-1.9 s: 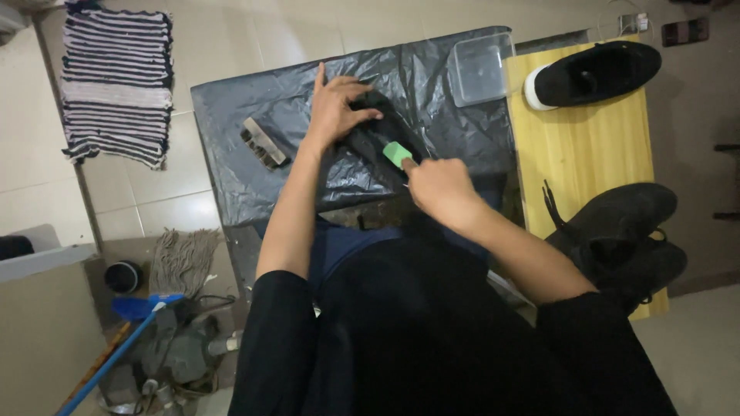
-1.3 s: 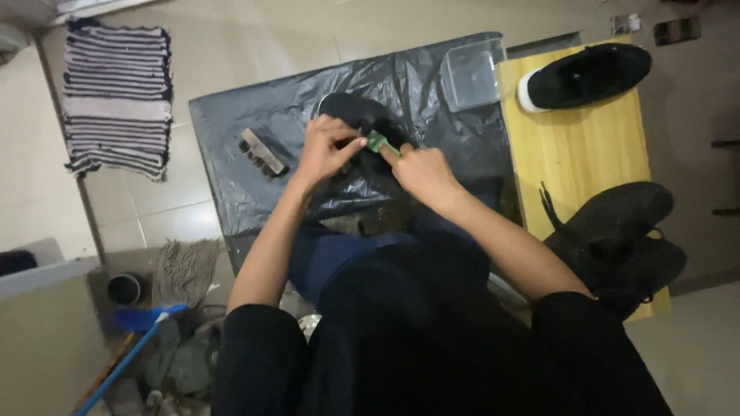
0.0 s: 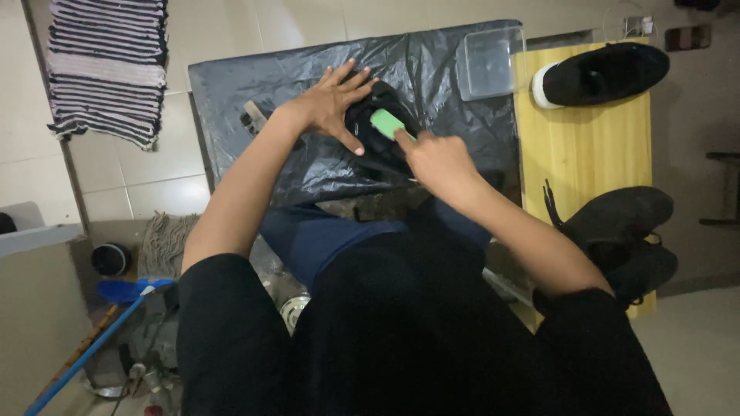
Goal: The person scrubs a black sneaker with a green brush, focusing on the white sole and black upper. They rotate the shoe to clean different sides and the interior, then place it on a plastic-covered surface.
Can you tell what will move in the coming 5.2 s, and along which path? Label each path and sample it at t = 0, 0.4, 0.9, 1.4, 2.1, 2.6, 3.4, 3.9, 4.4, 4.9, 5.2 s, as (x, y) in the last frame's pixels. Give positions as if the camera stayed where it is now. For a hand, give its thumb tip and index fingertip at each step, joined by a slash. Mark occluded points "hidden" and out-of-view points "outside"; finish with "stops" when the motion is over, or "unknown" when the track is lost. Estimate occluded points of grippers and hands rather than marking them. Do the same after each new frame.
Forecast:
green scrub brush: (397, 132) (414, 154) (392, 126) (399, 139) (378, 134) (381, 132) (387, 131) (413, 151) (415, 151) (412, 148) (389, 127)
right hand: (412, 152)/(400, 129) (428, 169)/(421, 156) (401, 142)/(396, 123) (407, 154)/(401, 136) (389, 153)/(380, 131) (399, 150)/(383, 132) (402, 148)/(391, 132) (428, 170)/(417, 149) (426, 169)/(418, 153) (417, 172)/(417, 153) (403, 144)/(390, 125)

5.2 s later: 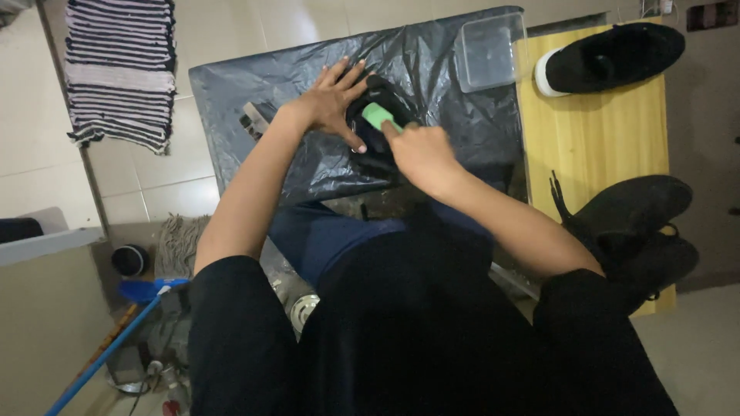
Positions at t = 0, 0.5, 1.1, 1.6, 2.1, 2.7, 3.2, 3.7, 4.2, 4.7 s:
green scrub brush: (386, 124) (390, 131) (382, 124) (404, 142) (382, 135) (378, 141) (425, 146) (510, 70) (509, 60) (523, 72)
left hand: (361, 153)/(373, 76) (361, 155)/(373, 78) (362, 155)/(374, 77) (362, 156)/(375, 77) (362, 154)/(375, 77) (363, 154)/(374, 79) (374, 143)/(364, 67) (399, 149)/(371, 118) (397, 155)/(371, 120) (366, 104)/(361, 99)
right hand: (401, 140)/(387, 121) (407, 146)/(393, 128) (402, 137)/(381, 118) (417, 152)/(412, 150) (394, 154)/(384, 136) (394, 163)/(381, 140) (447, 167)/(433, 143) (510, 90)/(511, 73) (513, 84)/(514, 65) (518, 102)/(528, 78)

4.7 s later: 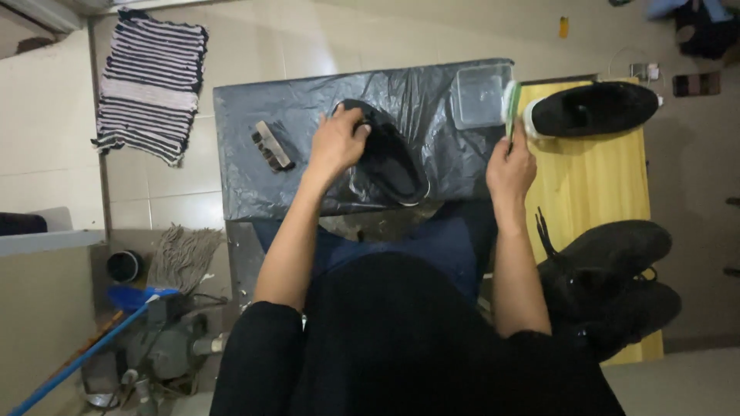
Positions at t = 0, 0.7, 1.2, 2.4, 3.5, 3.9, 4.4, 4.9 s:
green scrub brush: (511, 113) (400, 108) (384, 85) (401, 104) (383, 98) (371, 122) (365, 118) (370, 81)
left hand: (367, 130)/(364, 125) (356, 116)/(341, 108) (351, 100)/(343, 98) (387, 141)/(372, 122) (394, 176)/(369, 147) (394, 177)/(372, 151) (388, 182)/(371, 146) (385, 180)/(369, 147)
right hand: (506, 139)/(516, 118) (412, 143)/(409, 115) (377, 130)/(393, 83) (401, 136)/(408, 108) (393, 105)/(379, 103) (381, 128)/(362, 124) (371, 130)/(357, 115) (375, 85)/(366, 74)

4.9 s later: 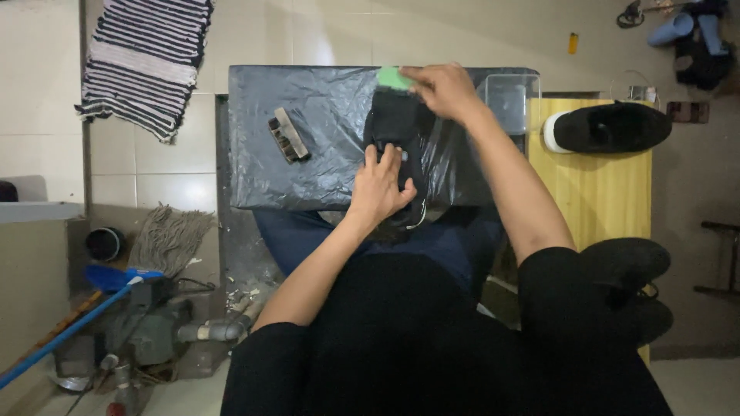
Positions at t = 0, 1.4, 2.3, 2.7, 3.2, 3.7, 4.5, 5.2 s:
green scrub brush: (405, 81) (404, 108) (404, 69) (410, 87) (414, 101) (404, 115) (397, 109) (396, 74)
left hand: (410, 184)/(396, 149) (413, 181)/(398, 147) (412, 185)/(396, 148) (412, 184)/(397, 149) (416, 179)/(394, 136) (416, 182)/(386, 149) (421, 178)/(385, 146) (422, 173)/(383, 144)
right hand: (409, 85)/(401, 73) (404, 110)/(407, 98) (408, 72)/(410, 70) (409, 101)/(418, 107) (424, 101)/(421, 104) (406, 112)/(420, 115) (402, 104)/(412, 104) (399, 72)/(412, 76)

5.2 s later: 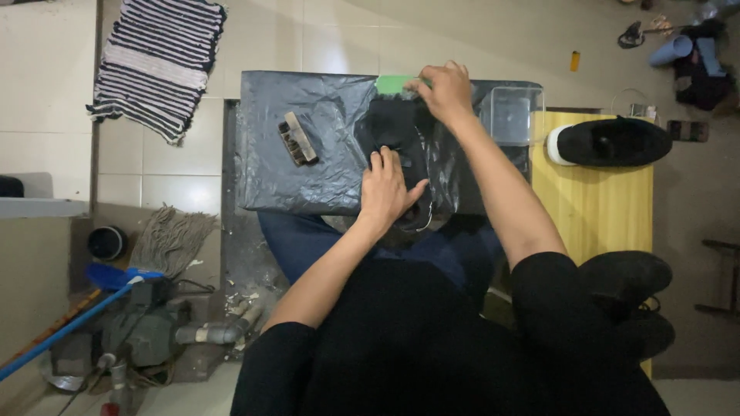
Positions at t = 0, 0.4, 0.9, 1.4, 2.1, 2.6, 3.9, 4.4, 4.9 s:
green scrub brush: (404, 84) (393, 123) (394, 135) (408, 106) (415, 117) (418, 101) (393, 91) (394, 128) (398, 122)
right hand: (406, 82)/(419, 87) (394, 122)/(407, 117) (396, 135)/(410, 130) (411, 106)/(427, 114) (415, 121)/(432, 124) (416, 105)/(433, 105) (387, 94)/(406, 85) (390, 131)/(411, 123) (396, 126)/(419, 122)

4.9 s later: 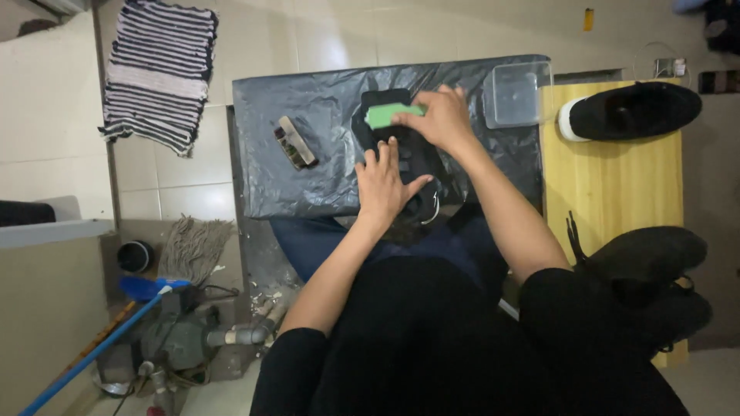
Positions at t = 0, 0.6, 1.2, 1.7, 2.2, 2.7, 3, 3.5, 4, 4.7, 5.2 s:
green scrub brush: (395, 114) (406, 98) (419, 76) (386, 91) (391, 120) (401, 106) (407, 124) (404, 106) (406, 88) (390, 84) (395, 117)
right hand: (394, 119)/(417, 112) (403, 103)/(425, 101) (414, 81)/(436, 83) (383, 94)/(407, 88) (390, 124)/(408, 114) (399, 110)/(420, 109) (405, 127)/(429, 126) (403, 112)/(426, 110) (400, 90)/(426, 92) (387, 88)/(409, 81) (392, 118)/(413, 110)

